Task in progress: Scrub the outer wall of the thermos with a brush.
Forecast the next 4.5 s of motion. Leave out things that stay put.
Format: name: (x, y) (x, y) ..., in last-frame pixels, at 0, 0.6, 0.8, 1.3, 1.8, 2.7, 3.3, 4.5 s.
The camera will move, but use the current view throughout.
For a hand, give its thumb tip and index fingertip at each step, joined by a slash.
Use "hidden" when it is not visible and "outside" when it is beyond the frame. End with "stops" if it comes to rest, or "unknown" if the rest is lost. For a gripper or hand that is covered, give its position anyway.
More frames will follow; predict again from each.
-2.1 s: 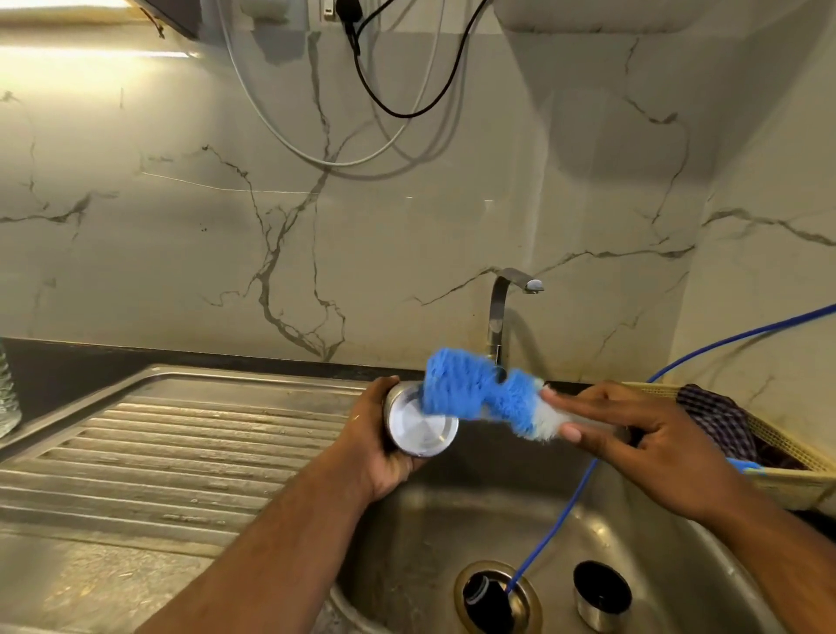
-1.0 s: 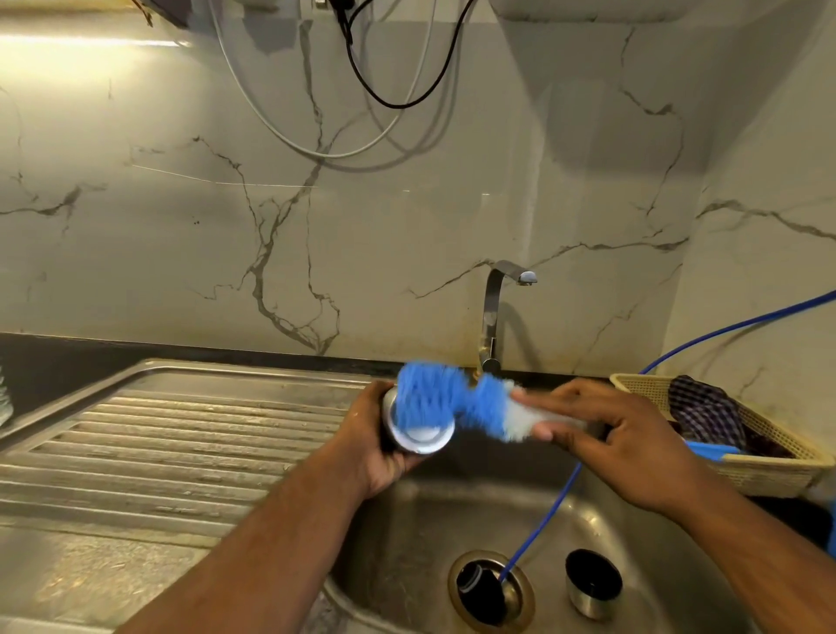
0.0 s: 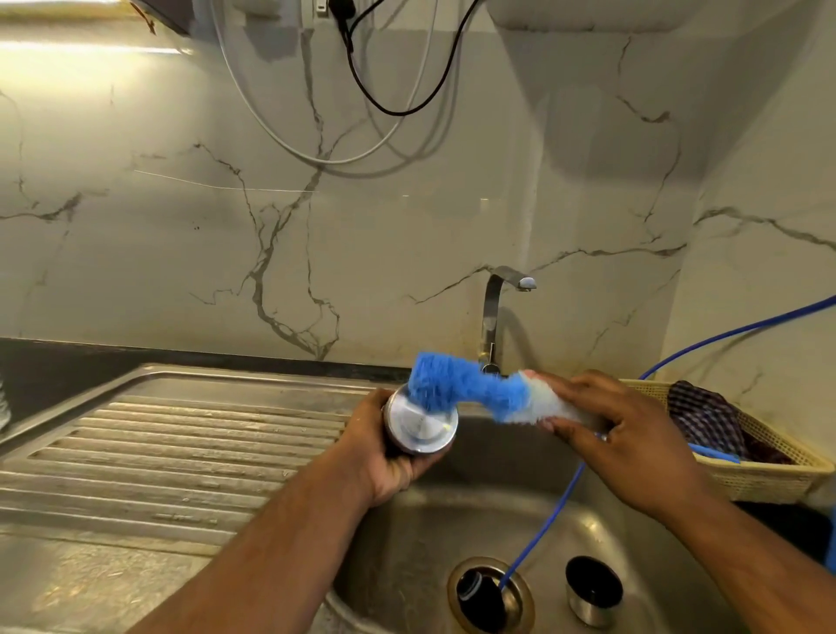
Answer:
stainless steel thermos: (419, 422) (438, 424) (456, 452) (476, 478) (467, 473) (474, 435) (463, 416) (469, 421)
blue and white long-handled bottle brush: (542, 403) (557, 403) (579, 385) (566, 384) (583, 386) (549, 371) (556, 381) (541, 376)
left hand: (406, 389)/(428, 415) (421, 356)/(458, 405) (486, 415)/(475, 422) (517, 456)/(484, 421) (500, 455)/(477, 421) (519, 441)/(474, 380) (505, 423)/(457, 381) (500, 426)/(455, 367)
right hand: (540, 426)/(529, 374) (547, 421)/(549, 374) (569, 402)/(581, 360) (552, 408)/(552, 354) (574, 402)/(573, 352) (572, 391)/(549, 338) (568, 399)/(544, 340) (551, 407)/(540, 344)

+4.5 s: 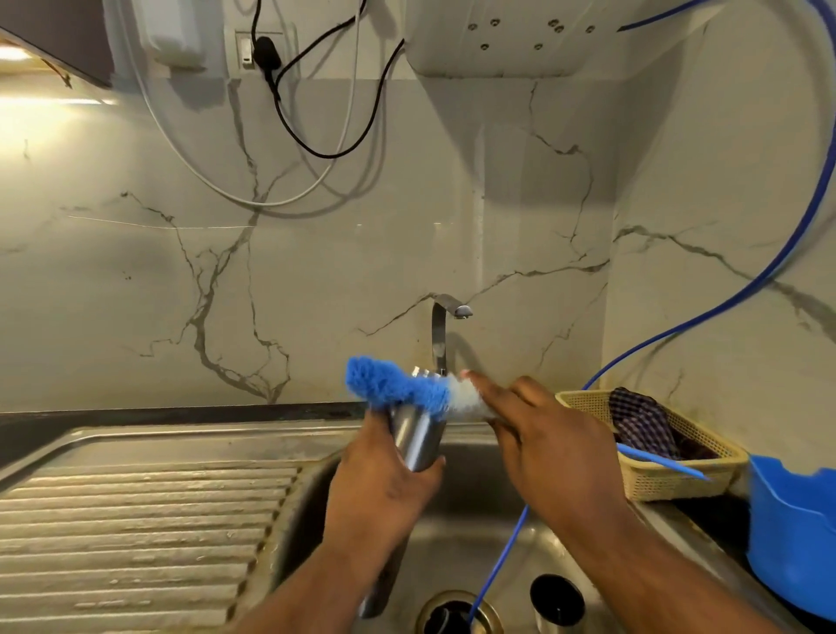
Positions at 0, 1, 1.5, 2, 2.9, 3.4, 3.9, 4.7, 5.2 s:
stainless steel thermos: (414, 455) (391, 471) (416, 460) (396, 474) (382, 429) (436, 489) (434, 492) (388, 445) (404, 495)
blue and white long-handled bottle brush: (478, 403) (542, 387) (491, 427) (518, 429) (493, 436) (490, 435) (488, 407) (460, 414) (458, 425)
left hand: (445, 456)/(398, 402) (421, 423)/(378, 393) (455, 473)/(423, 416) (430, 509)/(422, 445) (421, 424)/(368, 385) (462, 453)/(423, 409) (472, 452)/(422, 403) (413, 447)/(367, 403) (432, 447)/(404, 417)
right hand: (492, 431)/(474, 371) (523, 396)/(536, 342) (488, 427)/(474, 403) (501, 439)/(535, 468) (493, 404)/(479, 450) (476, 402)/(463, 406) (464, 395)/(476, 366) (471, 444)/(456, 388) (458, 442)/(446, 394)

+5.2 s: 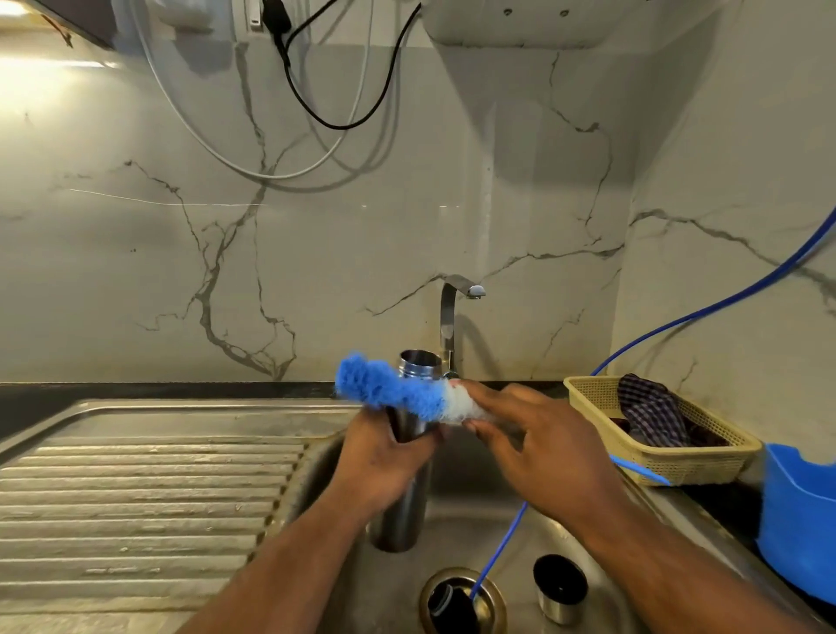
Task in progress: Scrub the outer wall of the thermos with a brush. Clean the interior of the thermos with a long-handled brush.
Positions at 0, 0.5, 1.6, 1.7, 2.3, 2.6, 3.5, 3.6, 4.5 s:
stainless steel thermos: (413, 473) (385, 408) (568, 472) (558, 488) (539, 490) (521, 477) (419, 441) (382, 463) (403, 449)
blue and white long-handled bottle brush: (470, 405) (512, 372) outside outside outside outside (552, 387) (542, 400) (519, 442)
left hand: (442, 427)/(414, 396) (373, 368)/(346, 359) (621, 489)/(566, 406) (607, 501)/(553, 425) (588, 503)/(536, 432) (562, 486)/(522, 429) (441, 480)/(430, 411) (448, 493)/(441, 420) (470, 481)/(475, 410)
right hand: (471, 422)/(459, 374) (510, 389)/(505, 344) outside outside/(835, 415) outside outside (547, 392)/(540, 364) (542, 401)/(528, 373) (490, 450)/(497, 402)

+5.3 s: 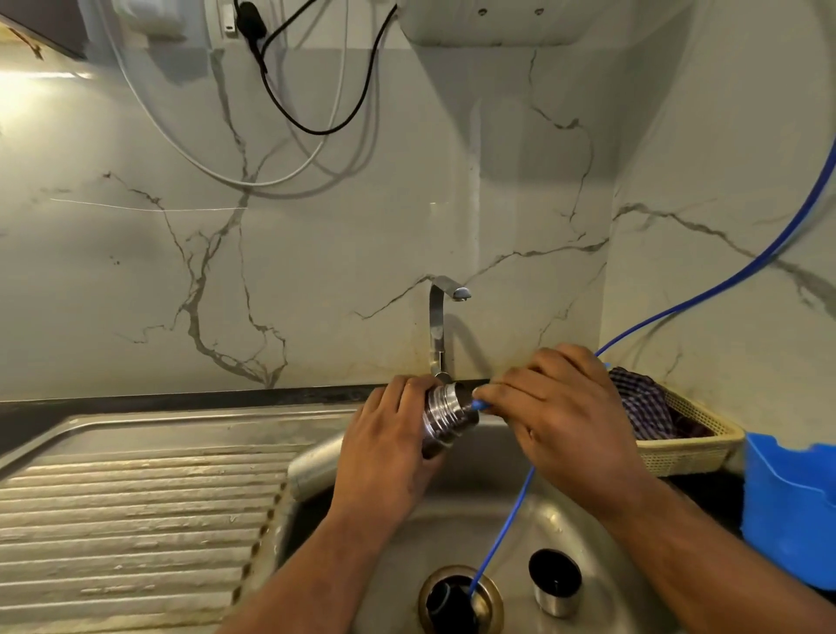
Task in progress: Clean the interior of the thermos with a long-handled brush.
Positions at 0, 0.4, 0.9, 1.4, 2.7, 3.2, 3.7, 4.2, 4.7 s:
stainless steel thermos: (376, 446) (363, 433) (351, 429) (351, 428) (319, 422) (346, 434) (396, 457) (379, 443) (350, 421)
blue and white long-handled bottle brush: (479, 405) (473, 415) (467, 419) (463, 423) (469, 379) (482, 391) (510, 426) (492, 410) (493, 386)
left hand: (451, 455)/(434, 380) (438, 453)/(436, 384) (430, 444)/(429, 374) (417, 458)/(422, 387) (395, 428)/(390, 365) (433, 445)/(427, 372) (479, 473)/(460, 350) (405, 474)/(392, 400) (376, 449)/(365, 377)
right hand: (502, 408)/(486, 391) (470, 427)/(471, 408) (468, 424)/(480, 415) (472, 434)/(478, 421) (553, 361)/(530, 356) (544, 361)/(533, 381) (451, 470)/(452, 369) (520, 404)/(514, 398) (562, 377)/(547, 384)

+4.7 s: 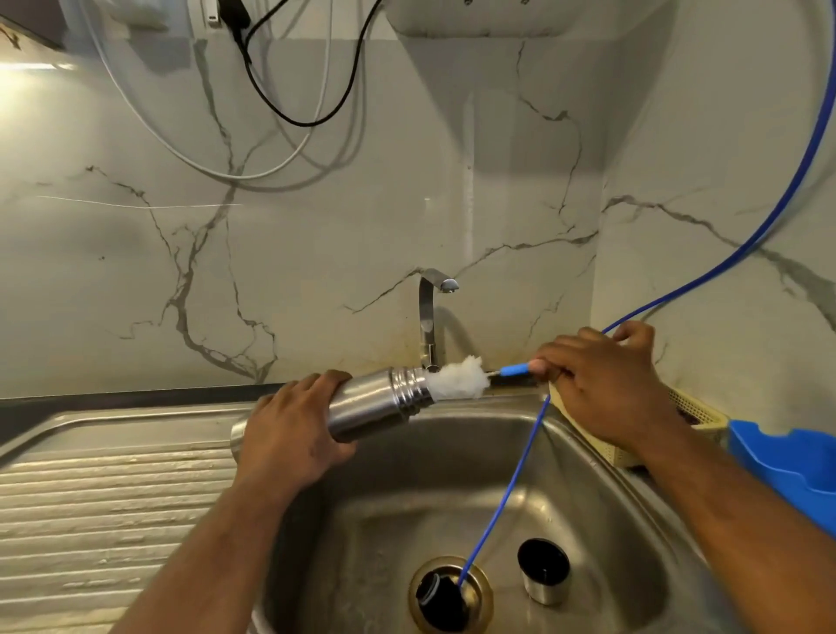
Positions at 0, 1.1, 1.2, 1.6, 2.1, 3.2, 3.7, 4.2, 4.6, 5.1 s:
stainless steel thermos: (337, 413) (355, 403) (336, 400) (333, 400) (338, 401) (358, 406) (383, 431) (373, 415) (343, 408) (340, 413)
blue and white long-handled bottle brush: (479, 376) (478, 380) (471, 389) (464, 392) (461, 407) (466, 395) (493, 395) (471, 383) (459, 388) (456, 400)
left hand: (364, 440)/(352, 369) (383, 441)/(367, 369) (361, 440)/(349, 369) (354, 436)/(347, 366) (355, 436)/(355, 367) (379, 438)/(373, 366) (420, 459)/(404, 381) (415, 450)/(399, 372) (384, 436)/(374, 365) (383, 433)/(373, 367)
right hand: (548, 366)/(534, 374) (524, 343)/(528, 373) (516, 356)/(529, 377) (494, 396)/(506, 389) (469, 420)/(477, 412) (473, 398)/(488, 398) (496, 389)/(503, 392) (480, 385)/(484, 383) (484, 398)/(482, 386) (474, 404)/(475, 397)

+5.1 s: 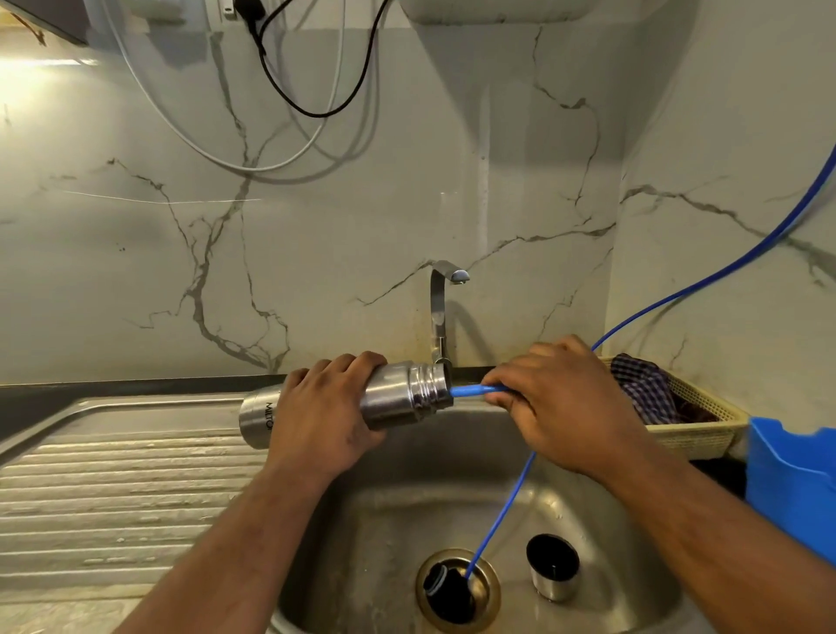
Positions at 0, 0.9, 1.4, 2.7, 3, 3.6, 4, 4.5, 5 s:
stainless steel thermos: (349, 403) (353, 405) (360, 400) (362, 407) (353, 396) (363, 418) (378, 417) (383, 434) (415, 434)
blue and white long-handled bottle brush: (465, 391) (470, 399) (475, 389) (479, 385) (472, 409) (478, 380) (479, 375) (480, 387) hidden
left hand: (392, 423)/(382, 357) (395, 435)/(388, 365) (404, 434)/(390, 363) (407, 435)/(394, 364) (390, 431)/(386, 365) (417, 432)/(397, 363) (433, 436)/(405, 371) (437, 457)/(413, 394) (456, 462)/(422, 403)
right hand: (483, 395)/(484, 388) (475, 398)/(484, 404) (480, 380)/(487, 373) (493, 388)/(498, 380) (473, 413)/(475, 419) (483, 379)/(488, 380) (488, 367)/(493, 369) (482, 381)/(490, 388) (492, 388)/(490, 384)

